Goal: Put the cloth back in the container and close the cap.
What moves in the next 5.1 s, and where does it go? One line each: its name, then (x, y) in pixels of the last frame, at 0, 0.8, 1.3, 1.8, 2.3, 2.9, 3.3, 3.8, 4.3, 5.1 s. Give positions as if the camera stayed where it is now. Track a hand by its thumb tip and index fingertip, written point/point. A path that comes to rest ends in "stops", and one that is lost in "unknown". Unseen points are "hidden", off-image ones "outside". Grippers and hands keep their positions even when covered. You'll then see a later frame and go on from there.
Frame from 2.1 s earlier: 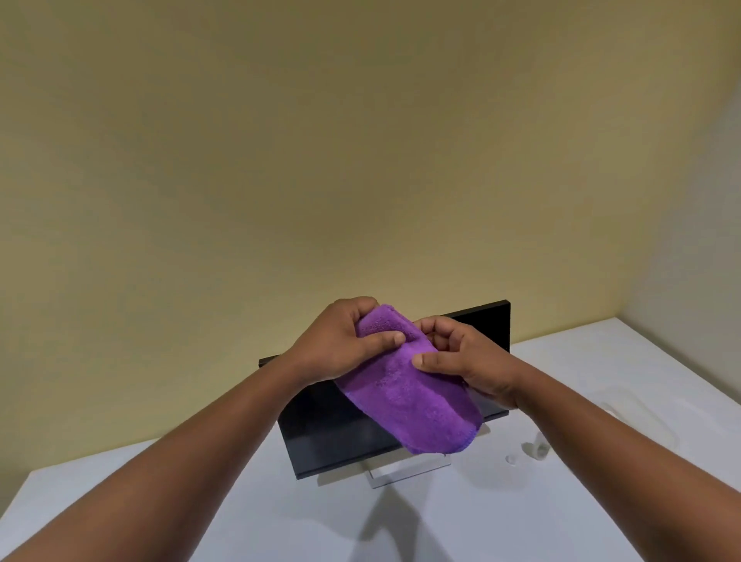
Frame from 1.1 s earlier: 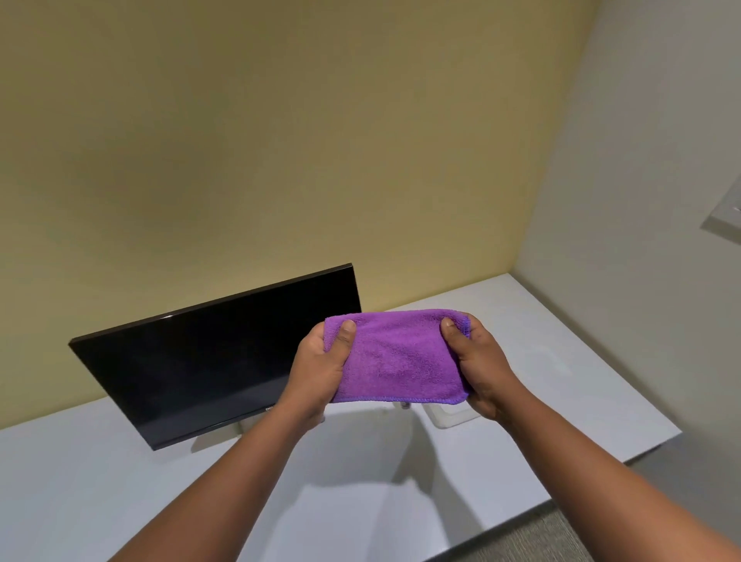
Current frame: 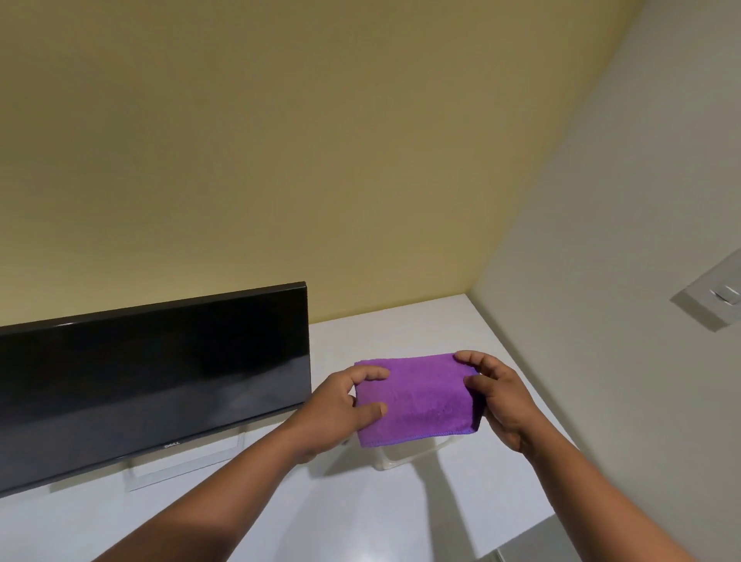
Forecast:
purple microfiber cloth: (418, 399) (432, 402) (419, 413) (418, 423) (418, 423) (418, 432) (419, 428) (416, 428) (417, 428) (423, 428)
left hand: (384, 406)/(389, 375) (406, 427)/(404, 389) (390, 440)/(392, 407) (392, 452)/(393, 440) (427, 461)/(396, 405) (418, 471)/(399, 423) (418, 460)/(410, 415) (413, 462)/(402, 438) (416, 458)/(406, 441) (369, 429)/(368, 429)
right hand: (467, 385)/(455, 363) (460, 401)/(447, 379) (449, 405)/(435, 380) (461, 426)/(452, 419) (442, 461)/(418, 399) (444, 461)/(417, 411) (442, 457)/(418, 416) (438, 458)/(428, 428) (445, 466)/(425, 428) (395, 421)/(390, 412)

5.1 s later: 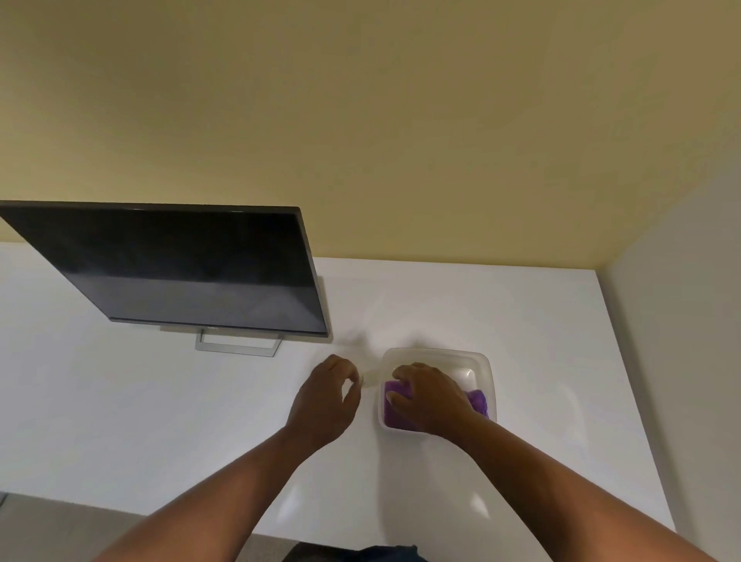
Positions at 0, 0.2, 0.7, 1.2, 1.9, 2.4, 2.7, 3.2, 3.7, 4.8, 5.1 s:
small white spray bottle with green label: (355, 374) (355, 374) (356, 375) (360, 379) (367, 359) (395, 332) (400, 329) (404, 336) (408, 340) (414, 336) (408, 344)
small clear plastic cap: (330, 371) (329, 371) (328, 370) (334, 364) (338, 314) (338, 281) (349, 281) (356, 298) (363, 304) (378, 305) (377, 304)
left hand: (357, 384)/(354, 384) (333, 378)/(330, 374) (331, 378)/(333, 359) (336, 367)/(339, 359) (336, 311)/(337, 308) (333, 276)/(337, 271) (346, 273)/(351, 269) (352, 290)/(358, 288) (358, 297)/(364, 296) (369, 297)/(373, 291) (378, 304)/(366, 278)
right hand: (389, 389)/(395, 377) (375, 382)/(379, 363) (349, 375)/(357, 356) (348, 373)/(357, 368) (353, 361)/(372, 360) (371, 343)/(357, 309) (374, 333)/(359, 308) (376, 344)/(365, 341) (381, 356)/(371, 347) (388, 353)/(381, 339) (384, 363)/(386, 279)

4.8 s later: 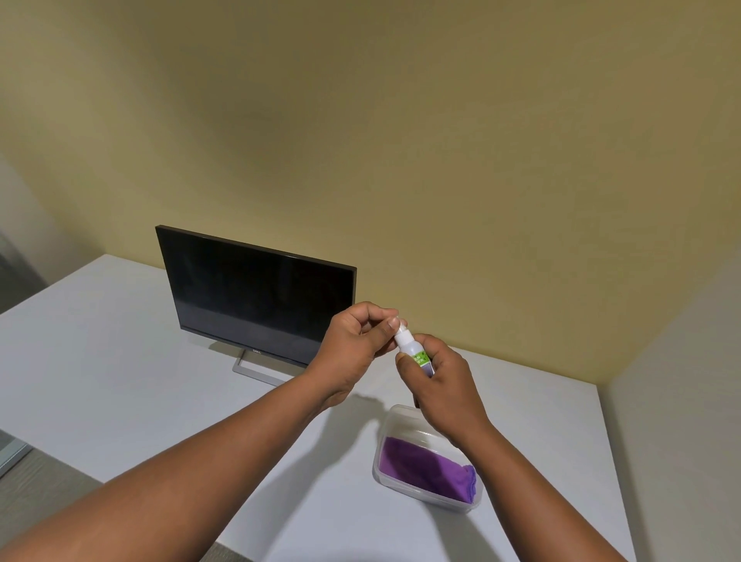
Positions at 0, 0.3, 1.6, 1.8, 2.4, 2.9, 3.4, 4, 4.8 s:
small white spray bottle with green label: (420, 360) (415, 365) (423, 382) (425, 386) (430, 389) (435, 387) (442, 399) (435, 415) (434, 418)
small clear plastic cap: (401, 327) (400, 327) (417, 342) (418, 347) (423, 349) (435, 352) (448, 393) (440, 415) (438, 413)
left hand: (395, 323)/(399, 319) (401, 328)/(396, 312) (418, 345)/(415, 329) (419, 349)/(418, 333) (422, 350)/(423, 335) (436, 359)/(440, 345) (438, 399)/(447, 384) (402, 469)/(411, 399) (410, 457)/(412, 385)
right hand: (401, 358)/(398, 352) (396, 369)/(409, 310) (401, 371)/(405, 327) (402, 375)/(406, 333) (405, 383)/(422, 329) (434, 388)/(434, 373) (442, 408)/(441, 394) (436, 422)/(435, 418) (437, 416)/(447, 402)

